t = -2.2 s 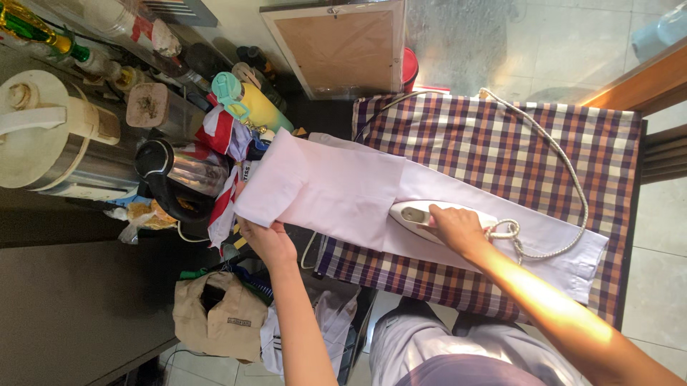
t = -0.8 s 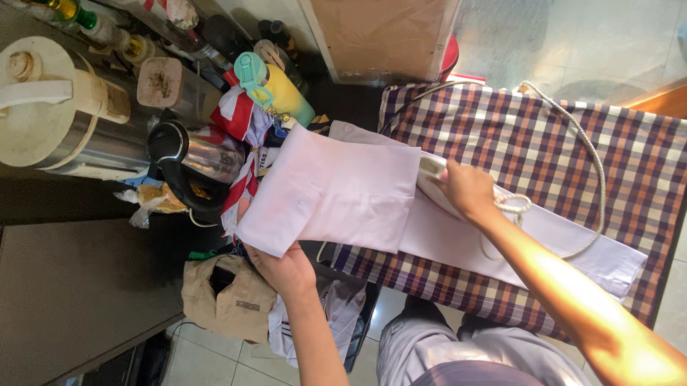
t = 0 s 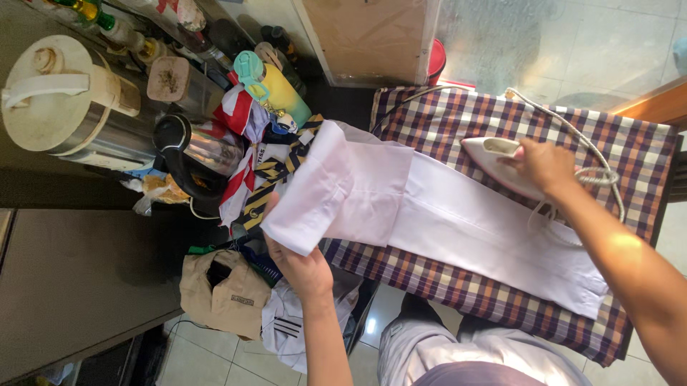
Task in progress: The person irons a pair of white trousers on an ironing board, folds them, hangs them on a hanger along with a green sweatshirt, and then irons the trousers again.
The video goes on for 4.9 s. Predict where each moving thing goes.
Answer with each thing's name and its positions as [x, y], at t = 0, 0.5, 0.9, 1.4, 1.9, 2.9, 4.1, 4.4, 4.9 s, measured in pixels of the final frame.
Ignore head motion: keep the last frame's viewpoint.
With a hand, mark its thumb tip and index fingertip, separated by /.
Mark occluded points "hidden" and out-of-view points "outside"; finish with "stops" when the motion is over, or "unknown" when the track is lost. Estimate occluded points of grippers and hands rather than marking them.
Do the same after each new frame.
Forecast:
white trousers: [406, 204] [441, 215] [448, 215] [444, 212] [440, 213] [432, 204] stops
pink and white corded iron: [507, 164] [535, 160] [535, 160] [535, 160] [535, 160] [535, 160] [547, 220] [530, 225] [529, 224]
left hand: [285, 223]/[278, 199] [490, 263]/[497, 239] [603, 339]/[613, 300] [537, 310]/[534, 284] [501, 291]/[502, 271] [541, 279]/[542, 248] [443, 251]/[424, 250] [449, 245]/[429, 251] [443, 239]/[439, 240]
right hand: [497, 164]/[519, 155] [537, 211]/[521, 216] [608, 239]/[580, 234] [604, 259]/[611, 246] [624, 254]/[644, 252] [638, 229]/[640, 227] [557, 214]/[557, 210] [525, 229]/[536, 212] [523, 228]/[536, 213]

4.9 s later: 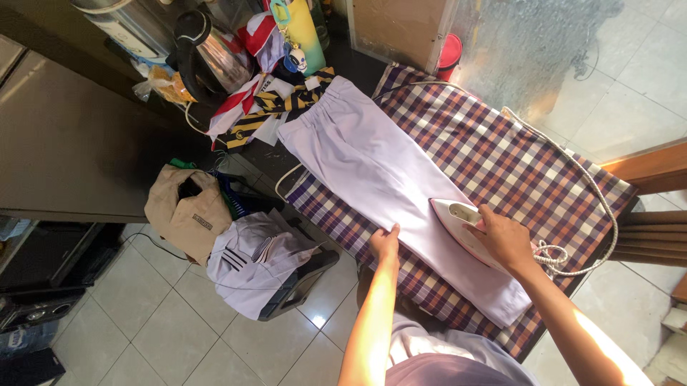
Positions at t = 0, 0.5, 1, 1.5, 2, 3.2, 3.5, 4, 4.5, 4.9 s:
pink and white corded iron: [474, 232] [475, 232] [475, 232] [433, 211] [430, 213] [374, 180] [393, 210] [375, 196] [364, 196] [362, 200]
left hand: [397, 225]/[394, 227] [394, 221]/[390, 226] [386, 216]/[379, 225] [381, 219]/[375, 228] [378, 217]/[376, 228] [371, 213]/[374, 225] [363, 222]/[372, 226] [324, 230]/[341, 230] [309, 210]/[326, 212] [295, 201]/[312, 205]
right hand: [463, 227]/[481, 219] [464, 227]/[482, 220] [465, 227]/[482, 218] [422, 208]/[438, 196] [421, 214]/[435, 201] [362, 183]/[375, 168] [384, 208]/[395, 194] [363, 196]/[375, 183] [354, 197]/[363, 182] [354, 203]/[363, 193]

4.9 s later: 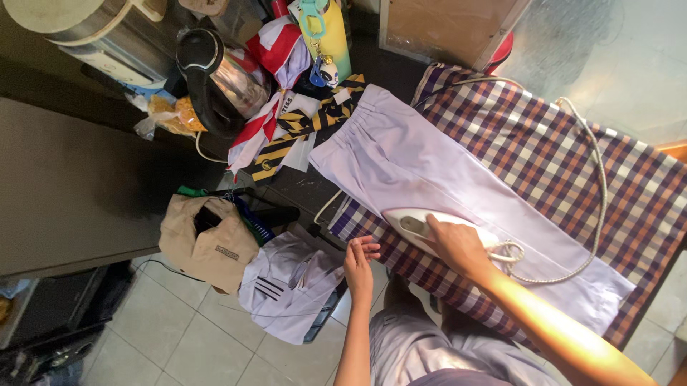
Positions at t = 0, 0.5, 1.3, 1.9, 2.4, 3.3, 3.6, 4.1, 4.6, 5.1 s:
pink and white corded iron: [435, 234] [440, 239] [455, 197] [478, 218] [466, 185] [468, 180] [490, 228] [455, 179] [482, 218] [454, 164]
left hand: [355, 240]/[370, 239] [359, 220]/[364, 217] [423, 237]/[407, 202] [425, 237]/[409, 202] [419, 240]/[409, 206] [414, 237]/[405, 206] [406, 230]/[404, 208] stops
right hand: [424, 237]/[432, 223] [434, 242]/[437, 223] [448, 183]/[468, 181] [474, 210]/[493, 201] [462, 172]/[480, 165] [463, 169]/[479, 159] [485, 225]/[502, 215] [442, 172]/[458, 159] [481, 208]/[493, 200] [442, 150]/[463, 145]

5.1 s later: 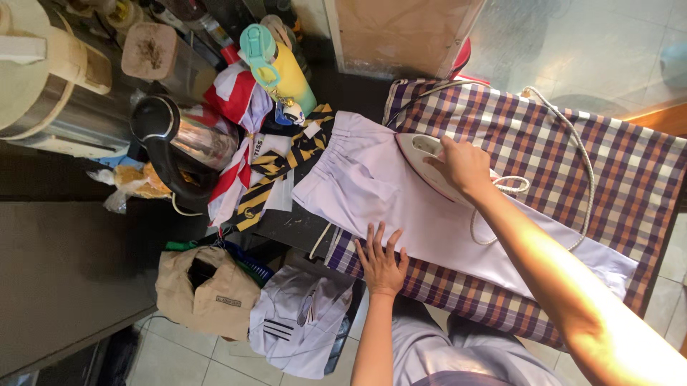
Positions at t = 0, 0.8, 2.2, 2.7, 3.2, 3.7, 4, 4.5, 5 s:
white trousers: [451, 214] [451, 214] [467, 229] [579, 285] [678, 350] [650, 355] [560, 357] outside [456, 242]
pink and white corded iron: [440, 166] [484, 179] [539, 157] stops
left hand: [403, 247]/[399, 228] [403, 247]/[398, 228] [441, 272]/[440, 264] [522, 366]/[496, 328] outside/[601, 378] outside outside outside [489, 168]/[489, 152]
right hand: [425, 161]/[446, 152] [471, 177]/[490, 165] [528, 206]/[518, 206] outside outside outside outside/[650, 282] outside [561, 250]/[529, 241]

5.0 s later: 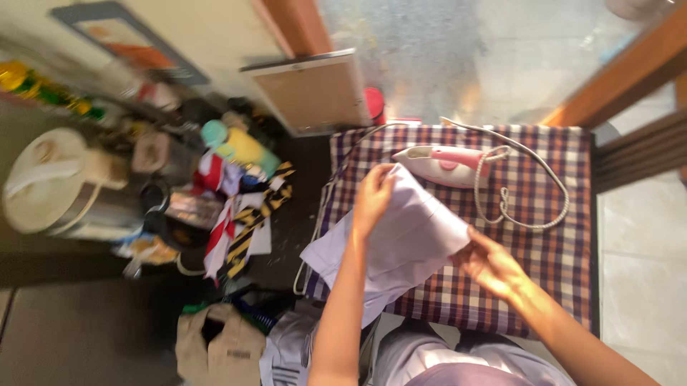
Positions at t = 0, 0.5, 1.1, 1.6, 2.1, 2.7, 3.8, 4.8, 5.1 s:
white trousers: [392, 241] [398, 233] [388, 235] [394, 227] [402, 215] [411, 207] [434, 203] [435, 253] [433, 254]
pink and white corded iron: [443, 166] [443, 166] [443, 166] [443, 158] [505, 161] [515, 182] [526, 176] stops
left hand: [392, 176]/[392, 165] [393, 222]/[382, 202] [376, 240]/[367, 240] [405, 181]/[396, 169] [432, 161]/[418, 152] [429, 158]/[420, 147] [348, 287]/[333, 284] [295, 244]/[285, 243] [298, 242]/[280, 233]
right hand: [472, 229]/[453, 229] [476, 225]/[478, 217] [454, 207]/[452, 204] [445, 159]/[443, 136] [525, 155]/[509, 141] [525, 184]/[521, 157] [536, 148]/[532, 121] [585, 277]/[594, 254] [585, 260]/[592, 260]

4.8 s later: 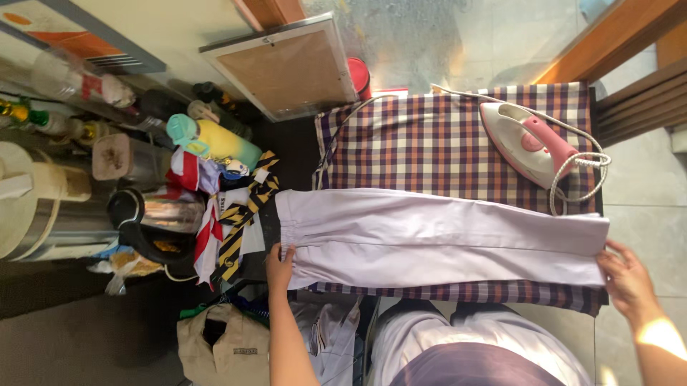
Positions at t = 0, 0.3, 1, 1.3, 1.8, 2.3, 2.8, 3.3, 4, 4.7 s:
pink and white corded iron: [526, 145] [526, 145] [526, 145] [527, 146] [546, 109] [495, 191] [447, 225] [435, 214] [433, 215] [428, 207]
left hand: [295, 244]/[283, 243] [298, 242]/[277, 235] [378, 200]/[377, 195] [378, 200]/[375, 191] [365, 240]/[365, 231] [362, 212]/[365, 203] [374, 194]/[371, 192] [374, 189]/[365, 188] [372, 187]/[362, 190] [343, 188]/[338, 188]
right hand: [595, 251]/[602, 226] [593, 233]/[599, 231] [607, 199]/[606, 207] [552, 151]/[565, 122] [574, 121]/[567, 103] [508, 185]/[500, 174] [443, 233]/[443, 216] [429, 209]/[437, 201] [427, 216]/[430, 206] [415, 207]/[425, 197]

